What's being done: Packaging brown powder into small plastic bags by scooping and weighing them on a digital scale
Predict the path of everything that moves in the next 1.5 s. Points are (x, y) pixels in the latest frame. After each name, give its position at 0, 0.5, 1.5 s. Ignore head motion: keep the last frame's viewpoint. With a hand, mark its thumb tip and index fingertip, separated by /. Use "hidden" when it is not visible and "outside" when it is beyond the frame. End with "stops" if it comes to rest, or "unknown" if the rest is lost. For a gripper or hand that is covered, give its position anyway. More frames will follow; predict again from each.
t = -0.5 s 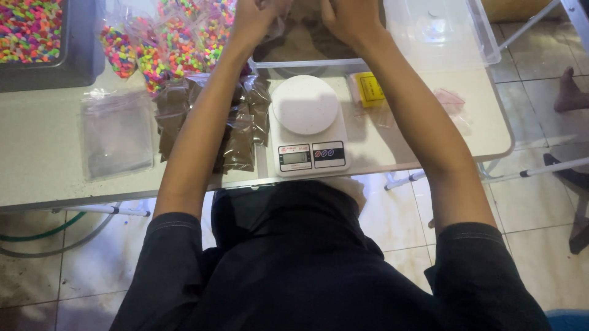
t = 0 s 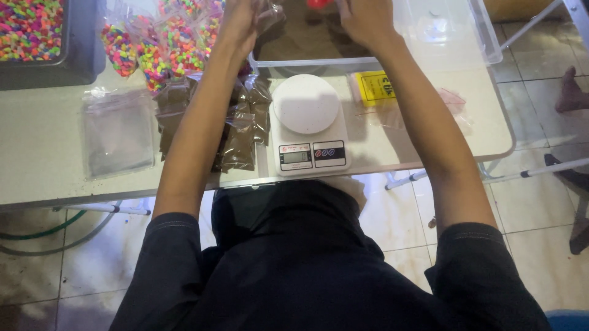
red plastic spoon: (318, 3) (328, 35) (317, 9)
small clear plastic bag: (269, 15) (259, 7) (277, 18)
left hand: outside (284, 13)/(263, 13) (291, 40)/(273, 11)
right hand: (339, 3)/(348, 3) (336, 28)/(342, 25) (319, 11)/(322, 10)

